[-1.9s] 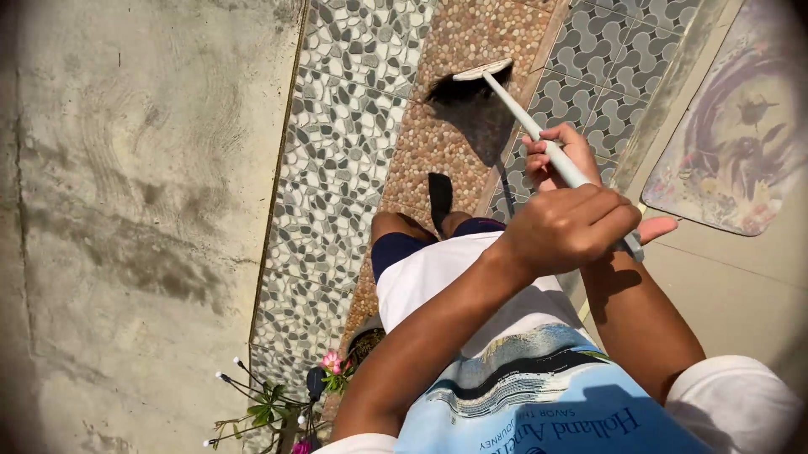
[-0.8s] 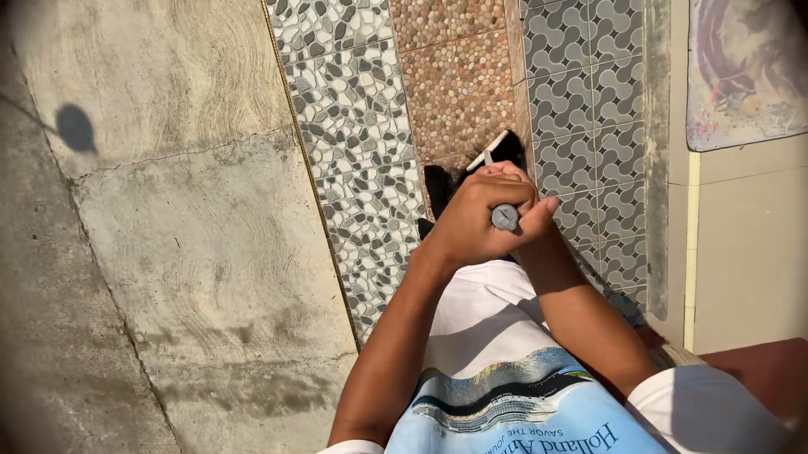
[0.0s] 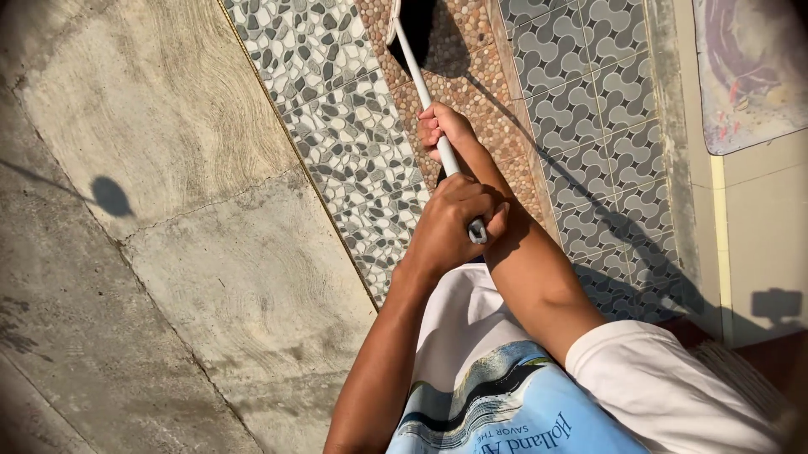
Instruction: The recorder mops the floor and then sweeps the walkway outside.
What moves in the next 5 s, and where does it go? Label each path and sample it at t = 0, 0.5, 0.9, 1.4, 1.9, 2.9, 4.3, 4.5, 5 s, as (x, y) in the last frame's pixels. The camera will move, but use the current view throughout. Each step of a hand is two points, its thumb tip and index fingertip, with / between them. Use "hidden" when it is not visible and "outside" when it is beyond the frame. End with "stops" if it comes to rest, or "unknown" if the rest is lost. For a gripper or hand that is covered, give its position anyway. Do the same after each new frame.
broom with white handle and black bristles: (424, 96) (479, 108) (385, 13) outside outside outside outside outside outside
left hand: (505, 209)/(485, 219) (480, 133)/(458, 148) (481, 93)/(473, 95) outside outside outside unknown
right hand: (421, 112)/(427, 115) (440, 118)/(451, 130) (399, 42)/(402, 47) outside outside outside outside outside outside

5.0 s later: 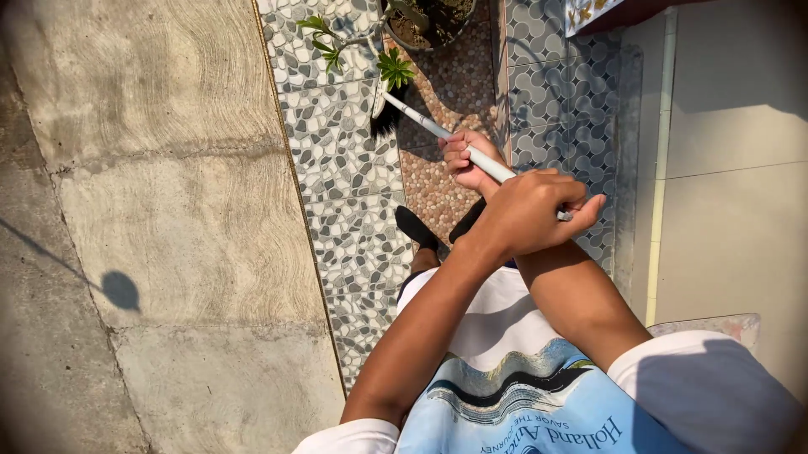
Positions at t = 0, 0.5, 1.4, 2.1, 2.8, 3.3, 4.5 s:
broom with white handle and black bristles: (442, 134) (559, 173) outside outside outside outside (775, 105)
left hand: (601, 203)/(568, 212) outside/(764, 319) outside outside outside outside outside
right hand: (451, 138)/(451, 140) (558, 154)/(551, 164) outside outside outside outside (698, 147)/(664, 131)

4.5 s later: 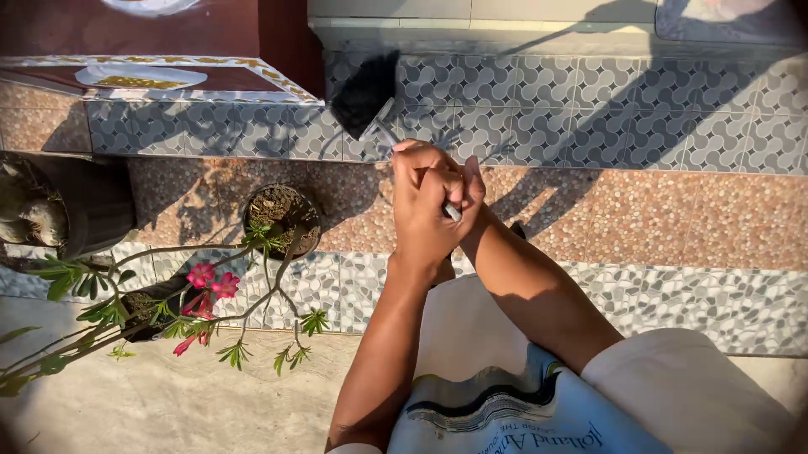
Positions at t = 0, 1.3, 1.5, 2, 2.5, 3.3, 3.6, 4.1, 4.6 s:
broom with white handle and black bristles: (394, 140) (792, 193) (613, 168) (743, 165) (679, 155) outside outside outside outside
left hand: (468, 159)/(449, 186) outside outside/(807, 283) outside/(806, 270) outside outside outside outside outside
right hand: (426, 160)/(410, 168) (623, 187)/(624, 199) (559, 163)/(559, 169) (683, 186)/(666, 188) (639, 164)/(613, 159) outside (800, 180)/(779, 174) outside outside

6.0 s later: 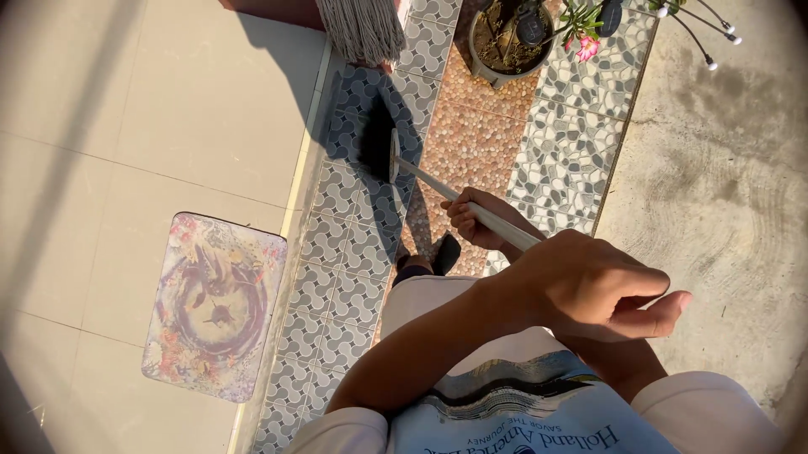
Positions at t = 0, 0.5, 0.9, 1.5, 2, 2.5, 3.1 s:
broom with white handle and black bristles: (452, 195) (506, 123) (490, 46) outside outside outside outside
left hand: (676, 314)/(613, 308) (664, 177)/(629, 192) outside/(659, 52) outside outside outside outside
right hand: (459, 200)/(452, 203) (507, 144)/(495, 147) (505, 92)/(494, 94) outside outside outside outside

